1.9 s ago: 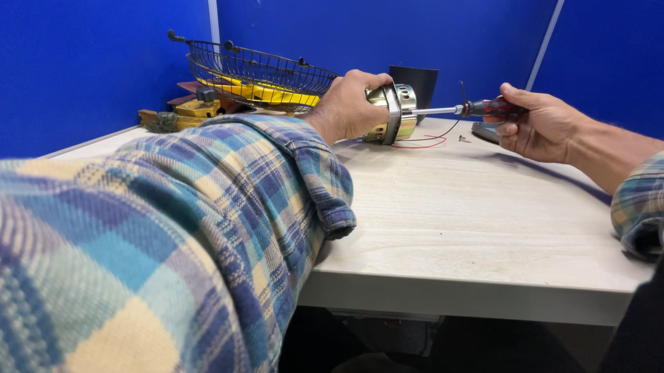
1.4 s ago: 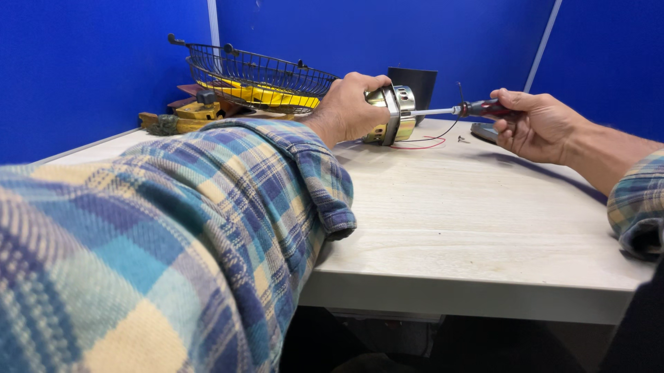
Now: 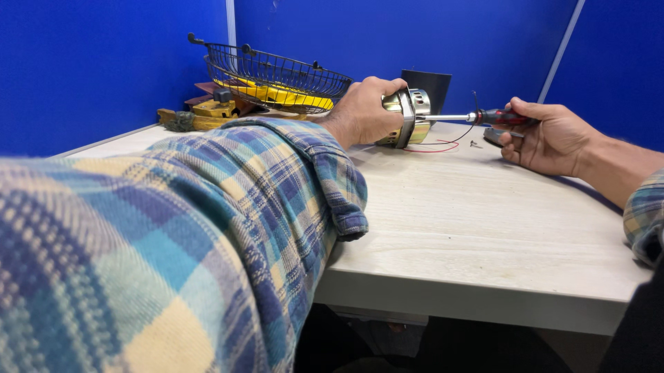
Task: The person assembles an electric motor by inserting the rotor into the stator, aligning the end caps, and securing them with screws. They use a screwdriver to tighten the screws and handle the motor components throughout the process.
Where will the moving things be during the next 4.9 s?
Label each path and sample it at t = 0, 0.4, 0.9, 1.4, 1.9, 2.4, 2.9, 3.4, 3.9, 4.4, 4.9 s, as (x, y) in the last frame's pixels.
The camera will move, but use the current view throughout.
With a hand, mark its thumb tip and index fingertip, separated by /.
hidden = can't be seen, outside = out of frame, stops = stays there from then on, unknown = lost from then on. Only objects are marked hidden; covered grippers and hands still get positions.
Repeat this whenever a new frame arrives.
metal electric motor with wires: (406, 117) (403, 119) (399, 120) (396, 119) (397, 120) (396, 118) (392, 118) (401, 119) (392, 114) (377, 119) (401, 122)
red and black screwdriver: (483, 117) (484, 116) (481, 116) (476, 115) (480, 112) (477, 121) (475, 114) (504, 102) (471, 132) (453, 144) (444, 143)
left hand: (392, 117)/(404, 89) (389, 119)/(400, 88) (383, 121)/(397, 90) (386, 121)/(393, 87) (388, 124)/(395, 87) (383, 125)/(395, 86) (393, 128)/(391, 86) (400, 131)/(402, 92) (363, 120)/(367, 107) (377, 103)/(360, 91) (408, 115)/(382, 86)
right hand: (512, 99)/(508, 110) (515, 95)/(509, 107) (514, 98)/(505, 110) (511, 102)/(505, 105) (518, 90)/(510, 105) (505, 99)/(503, 118) (506, 89)/(499, 115) (539, 103)/(539, 111) (496, 124)/(499, 127) (479, 153)/(477, 145) (464, 126)/(460, 110)

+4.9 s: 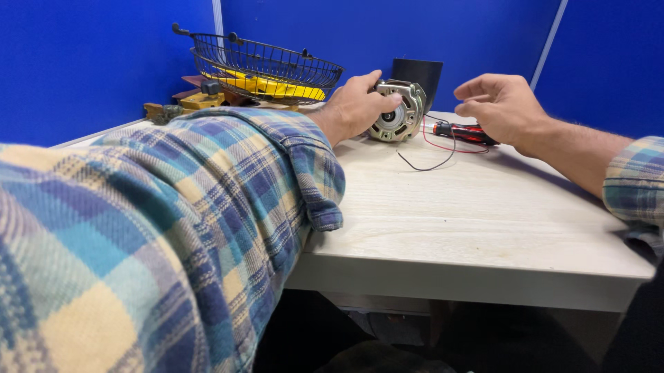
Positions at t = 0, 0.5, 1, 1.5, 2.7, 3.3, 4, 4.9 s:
metal electric motor with wires: (395, 110) (411, 104) (413, 102) (412, 103) (377, 101) (399, 107) (394, 107) (435, 94)
left hand: (402, 102)/(375, 73) (419, 124)/(403, 93) (404, 88)/(392, 87) (334, 105)/(321, 101) (342, 107)/(331, 95) (401, 126)/(393, 105) (376, 115)/(373, 93) (404, 110)/(421, 98)
right hand: (459, 112)/(455, 96) (414, 144)/(422, 69) (420, 135)/(420, 75) (420, 137)/(421, 77) (434, 120)/(435, 122) (439, 115)/(445, 96) (427, 118)/(429, 91) (428, 106)/(453, 59)

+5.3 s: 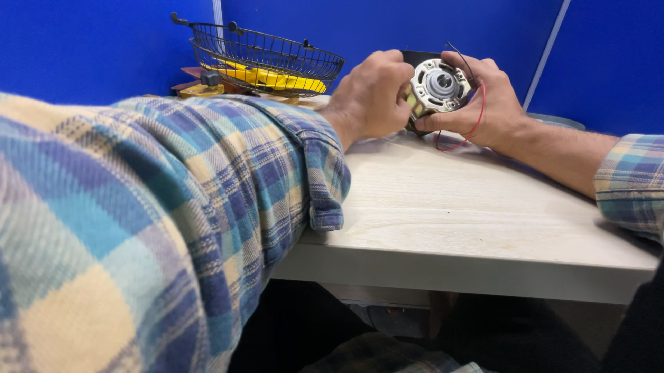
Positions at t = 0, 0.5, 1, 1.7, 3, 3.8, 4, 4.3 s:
metal electric motor with wires: (434, 93) (431, 97) (430, 99) (430, 97) (429, 104) (430, 101) (432, 97) (451, 97)
bent metal bracket: (339, 105) (340, 115) (343, 120) (361, 97) (434, 81) (438, 76) (408, 45) (390, 51)
left hand: (401, 97)/(400, 93) (339, 91)/(334, 84) (346, 101)/(344, 94) (366, 83)/(352, 55) (447, 55)/(431, 56) (436, 55)/(431, 56) (397, 46)/(402, 50) (378, 49)/(382, 56)
right hand: (422, 131)/(446, 58) (421, 134)/(444, 60) (432, 133)/(442, 59) (433, 130)/(443, 59) (428, 132)/(434, 69) (429, 130)/(435, 69) (433, 125)/(444, 66) (486, 80)/(458, 86)

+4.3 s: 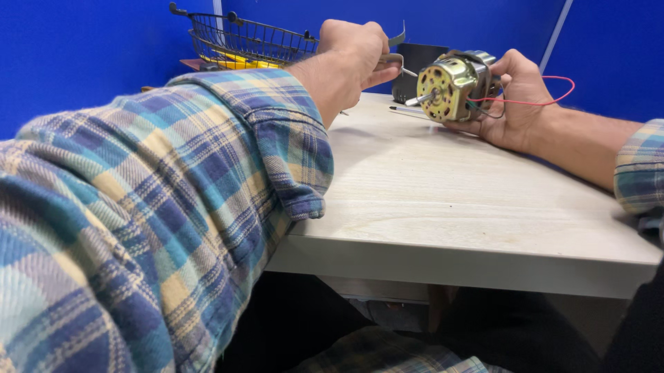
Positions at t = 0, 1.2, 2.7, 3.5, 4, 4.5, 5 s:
metal electric motor with wires: (456, 88) (483, 70) (474, 74) (472, 77) (464, 82) (432, 87) (430, 89)
bent metal bracket: (393, 40) hidden (436, 44) (459, 25) hidden hidden hidden
left hand: (380, 39)/(384, 47) (477, 52)/(463, 41) (437, 58)/(442, 29) (459, 41)/(468, 5) (378, 66)/(372, 56) (386, 84)/(375, 71) (385, 92)/(376, 86)
right hand: (493, 69)/(464, 76) (515, 45)/(462, 45) (504, 51)/(447, 58) (501, 54)/(446, 60) (464, 60)/(486, 37) (419, 116)/(455, 17) (418, 127)/(448, 14)

